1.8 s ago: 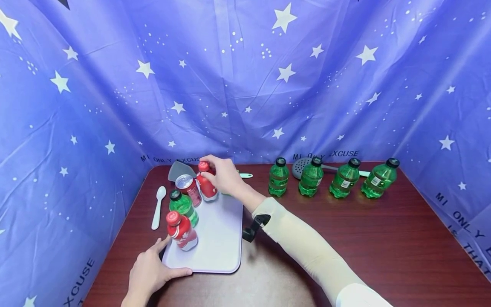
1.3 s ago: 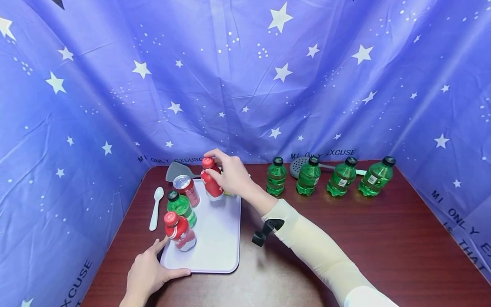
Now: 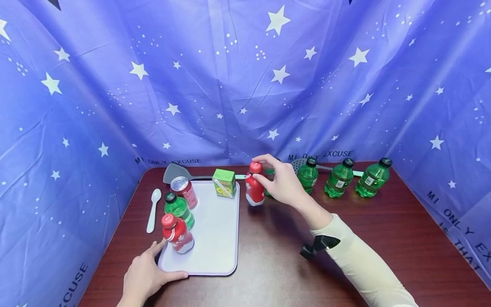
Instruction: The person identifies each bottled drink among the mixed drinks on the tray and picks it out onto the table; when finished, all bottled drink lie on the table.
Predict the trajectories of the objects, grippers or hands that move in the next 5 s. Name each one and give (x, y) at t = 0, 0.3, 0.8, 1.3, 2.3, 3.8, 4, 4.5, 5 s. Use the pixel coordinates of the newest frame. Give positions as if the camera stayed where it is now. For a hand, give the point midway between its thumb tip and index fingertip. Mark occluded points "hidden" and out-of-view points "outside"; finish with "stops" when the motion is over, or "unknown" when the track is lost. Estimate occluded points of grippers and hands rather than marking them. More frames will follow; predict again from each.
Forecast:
red bottle with red cap: (255, 185) (264, 190) (275, 198) (276, 204) stops
right hand: (256, 169) (267, 174) (280, 183) (281, 190) (277, 190) (165, 219) (163, 222) (164, 224) (171, 226)

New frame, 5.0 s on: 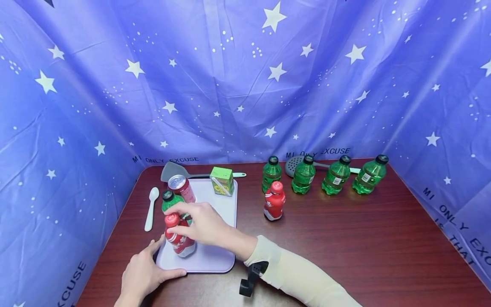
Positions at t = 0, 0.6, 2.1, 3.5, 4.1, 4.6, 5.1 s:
red bottle with red cap: (179, 236) (217, 221) (310, 218) (312, 197) stops
right hand: (169, 224) (210, 209) (316, 203) (322, 183) (319, 185) (318, 184) (308, 167)

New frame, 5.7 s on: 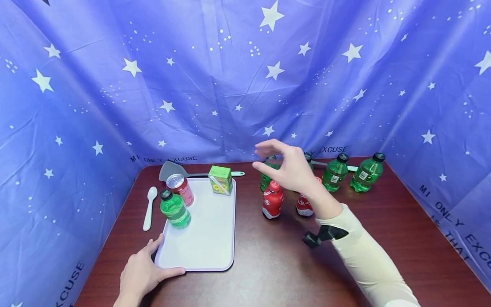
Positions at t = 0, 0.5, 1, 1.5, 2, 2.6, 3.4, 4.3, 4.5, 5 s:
green bottle with black cap: (175, 210) (175, 210) (175, 210) (175, 210) (175, 210) (175, 209) (177, 210) (207, 208) (219, 209) (249, 212)
right hand: (258, 157) (215, 166) (186, 183) (174, 194) (171, 200) (169, 204) (173, 206) (204, 205) (215, 206) (247, 209)

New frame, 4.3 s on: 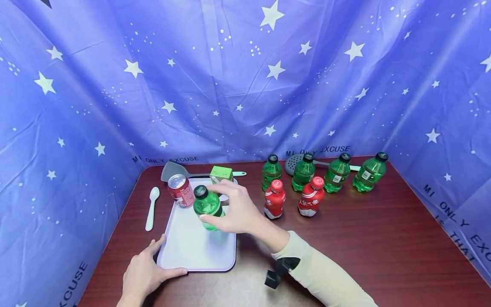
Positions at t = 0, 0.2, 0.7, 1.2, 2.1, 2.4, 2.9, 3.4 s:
green bottle with black cap: (209, 208) (221, 210) (250, 213) (295, 217) (356, 199) (356, 196) (353, 196) hidden
right hand: (205, 206) (217, 207) (248, 210) (298, 212) (365, 195) (366, 191) (362, 191) unknown

